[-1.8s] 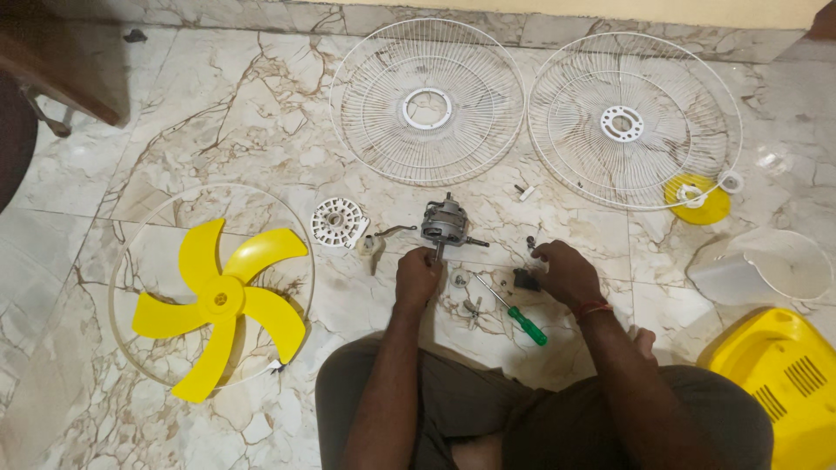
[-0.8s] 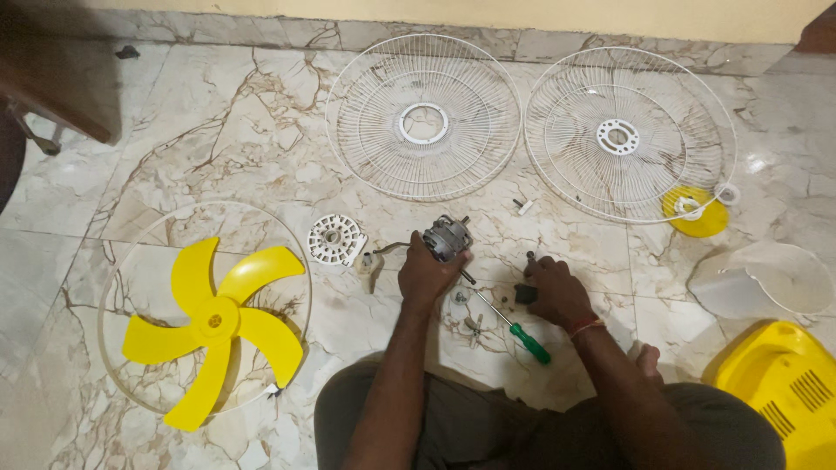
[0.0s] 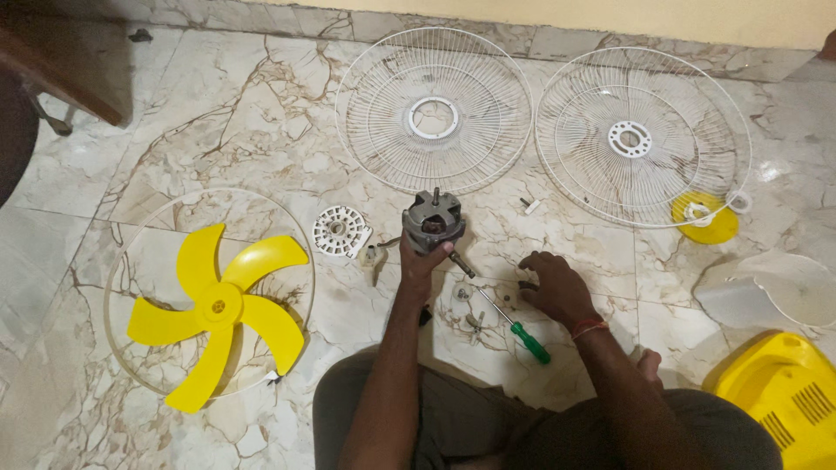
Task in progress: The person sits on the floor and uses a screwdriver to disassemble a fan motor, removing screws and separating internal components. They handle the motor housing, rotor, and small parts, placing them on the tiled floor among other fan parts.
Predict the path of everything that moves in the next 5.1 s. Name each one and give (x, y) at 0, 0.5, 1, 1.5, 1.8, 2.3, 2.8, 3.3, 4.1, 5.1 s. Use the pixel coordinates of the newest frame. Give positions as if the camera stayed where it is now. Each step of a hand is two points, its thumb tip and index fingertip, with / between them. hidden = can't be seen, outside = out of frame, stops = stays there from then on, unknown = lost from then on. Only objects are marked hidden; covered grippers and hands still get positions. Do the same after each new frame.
grey metal fan motor: (434, 222) (433, 225) (465, 248) (347, 269) (283, 277) (334, 253) (417, 247) (419, 247) (425, 249) (430, 245)
cream plastic part with metal link arm: (375, 257) (375, 257) (375, 257) (375, 257) (375, 257) (430, 253) (570, 267) (550, 249) (530, 250) (515, 268)
left hand: (450, 247)/(431, 211) (452, 244)/(430, 215) (481, 265)/(448, 241) (371, 274)/(353, 256) (302, 271)/(283, 261) (357, 256)/(336, 242) (440, 254)/(422, 239) (440, 249)/(425, 239) (446, 252)/(433, 240) (454, 258)/(434, 234)
right hand: (521, 296)/(523, 270) (513, 270)/(519, 255) (511, 279)/(501, 276) (464, 263)/(463, 246) (357, 296)/(400, 256) (453, 267)/(453, 245) (588, 249)/(587, 232) (558, 247)/(552, 239) (529, 268)/(537, 239) (519, 273)/(520, 252)

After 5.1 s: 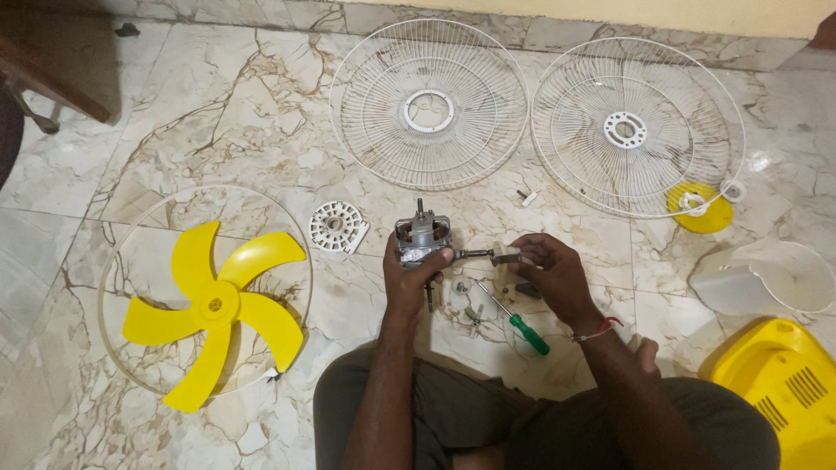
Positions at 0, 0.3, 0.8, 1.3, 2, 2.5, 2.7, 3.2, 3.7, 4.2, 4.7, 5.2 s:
grey metal fan motor: (423, 240) (425, 242) (439, 243) (440, 242) (446, 246) (439, 243) (429, 242) (440, 248) (429, 244) (449, 242) (452, 253) (464, 255)
cream plastic part with metal link arm: (509, 262) (506, 263) (493, 271) (493, 275) (488, 277) (490, 271) (485, 269) (511, 262) (498, 252) (515, 253) (498, 265) (500, 266)
left hand: (448, 253)/(427, 229) (452, 255)/(426, 229) (459, 253)/(435, 226) (462, 252)/(437, 231) (475, 260)/(437, 228) (463, 254)/(431, 226) (450, 249)/(429, 229) (452, 250)/(444, 232) (435, 246)/(431, 224) (448, 252)/(442, 232) (468, 268)/(446, 243) (481, 280)/(454, 244)
right hand: (514, 266)/(514, 246) (513, 267)/(513, 246) (497, 277)/(499, 254) (500, 272)/(496, 256) (495, 278)/(495, 259) (494, 272)/(494, 253) (499, 269)/(500, 247) (513, 262)/(509, 241) (516, 256)/(509, 240) (514, 257)/(509, 246) (499, 266)/(494, 255) (505, 260)/(491, 251)

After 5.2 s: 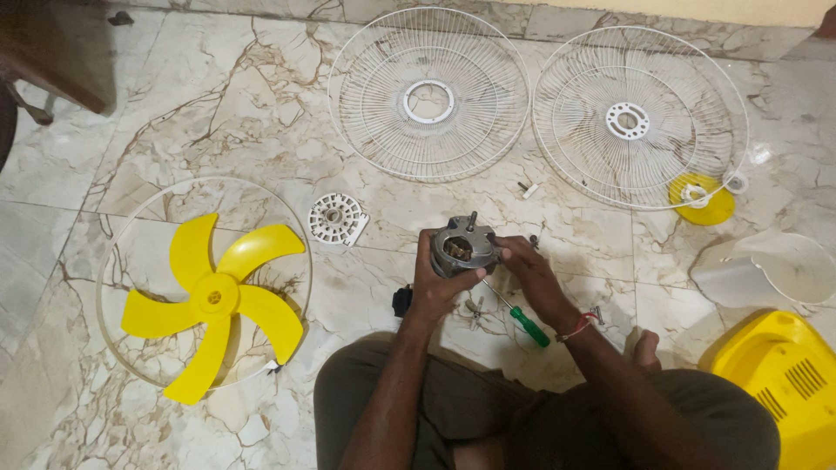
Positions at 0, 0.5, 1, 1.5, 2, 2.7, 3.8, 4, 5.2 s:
grey metal fan motor: (464, 247) (458, 246) (450, 244) (403, 233) (403, 231) (412, 226) (405, 231) stops
cream plastic part with metal link arm: (500, 258) (497, 251) (495, 254) (540, 248) (543, 245) (527, 254) (495, 239) stops
black plastic gearbox housing: (402, 302) (402, 302) (402, 302) (402, 302) (402, 302) (402, 302) (413, 322) (415, 329) hidden
small cream gear shaft: (472, 308) (472, 308) (472, 308) (472, 308) (472, 308) (472, 308) hidden hidden (518, 280)
left hand: (481, 272)/(454, 236) (472, 267)/(449, 236) (461, 251)/(449, 235) (405, 227)/(401, 225) (400, 220)/(404, 223) (414, 216)/(410, 239) (416, 304)/(404, 281) (421, 299)/(408, 275) (448, 299)/(447, 295)
right hand: (505, 252)/(491, 243) (494, 267)/(496, 228) (491, 270)/(491, 233) (541, 236)/(546, 206) (553, 230)/(555, 207) (525, 240)/(526, 224) (486, 314)/(469, 288) (489, 313)/(471, 288) (512, 275)/(506, 267)

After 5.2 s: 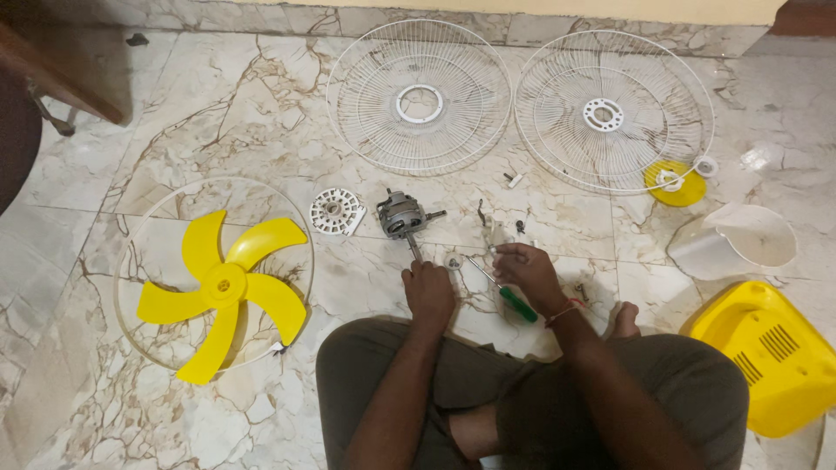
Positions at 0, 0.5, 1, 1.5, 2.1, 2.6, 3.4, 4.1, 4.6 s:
black plastic gearbox housing: hidden hidden hidden hidden hidden (429, 302) (451, 255) (444, 235) (436, 234)
small cream gear shaft: (503, 256) (496, 244) (482, 246) (480, 248) (477, 252) (481, 248) (498, 228) stops
small cream clutch gear: (453, 264) (455, 253) (455, 247) (460, 251) (467, 253) (472, 249) (490, 222) (491, 219) (491, 227)
left hand: (442, 285)/(441, 282) (461, 259)/(452, 248) (460, 260)/(454, 238) (463, 261)/(460, 240) (473, 262)/(467, 239) (452, 252)/(441, 228) (449, 256)/(446, 251) (447, 246)/(440, 218) (418, 244)/(434, 212)
right hand: (500, 258)/(495, 252) (500, 246)/(492, 241) (493, 247)/(487, 242) (495, 246)/(488, 240) (484, 249)/(479, 248) (489, 247)/(481, 244) (507, 235)/(504, 229) (511, 230)/(505, 224) (515, 231)/(507, 228)

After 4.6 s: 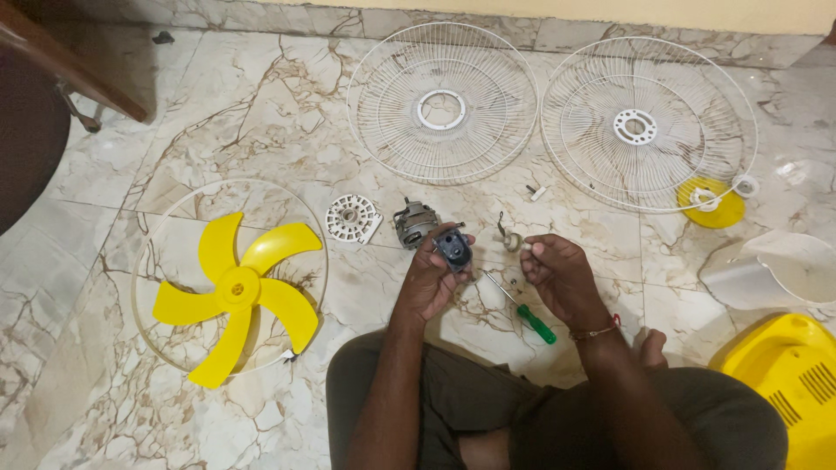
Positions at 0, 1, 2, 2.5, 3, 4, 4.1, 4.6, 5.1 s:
black plastic gearbox housing: (453, 249) (464, 246) (494, 263) (465, 246) (446, 238) (447, 238) (446, 238) (455, 241) (467, 247)
small cream gear shaft: (524, 245) (495, 253) hidden hidden hidden hidden hidden hidden hidden
small cream clutch gear: (512, 242) (485, 250) hidden hidden hidden hidden hidden hidden hidden
round white plastic gear: hidden hidden hidden hidden (479, 278) (479, 289) (480, 287) (503, 241) (491, 246)
left hand: (434, 258)/(452, 224) (463, 260)/(460, 227) (500, 280)/(492, 245) (473, 261)/(462, 230) (454, 251)/(437, 223) (457, 250)/(439, 223) (457, 250)/(440, 224) (465, 256)/(451, 229) (475, 262)/(467, 233)
right hand: (537, 247)/(528, 242) (505, 258)/(502, 252) (492, 269)/(484, 254) (506, 251)/(511, 233) (474, 280)/(475, 265) (468, 297)/(470, 273) (467, 294)/(468, 272) (497, 255)/(505, 225) (487, 262)/(489, 228)

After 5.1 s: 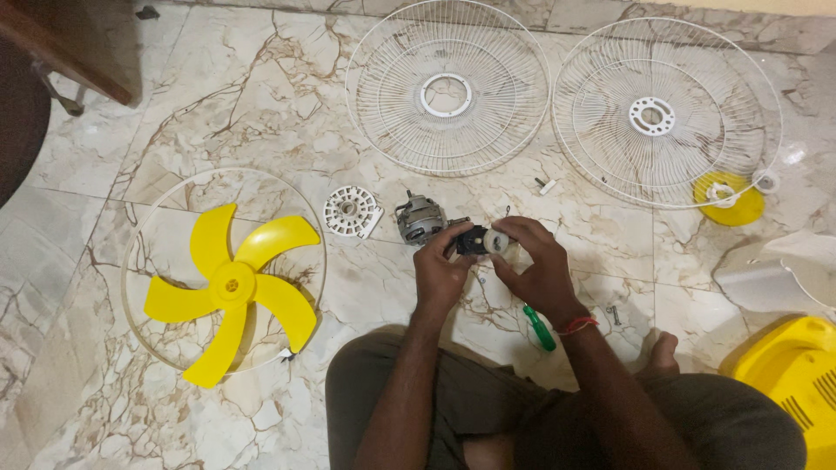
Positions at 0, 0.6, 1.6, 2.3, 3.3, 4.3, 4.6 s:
black plastic gearbox housing: (472, 242) (471, 242) (451, 224) (447, 226) (455, 229) (428, 232) (457, 238)
round white plastic gear: (496, 242) (494, 244) (438, 209) (436, 209) (445, 215) (433, 214) (473, 234)
left hand: (479, 257)/(471, 226) (479, 258)/(472, 226) (448, 229)/(440, 208) (432, 225)/(442, 213) (458, 239)/(441, 210) (438, 238)/(423, 203) (457, 250)/(465, 217)
right hand: (492, 259)/(495, 222) (489, 260)/(491, 226) (501, 260)/(499, 246) (483, 285)/(487, 280) (479, 287)/(481, 283) (493, 258)/(488, 255) (505, 248)/(500, 241)

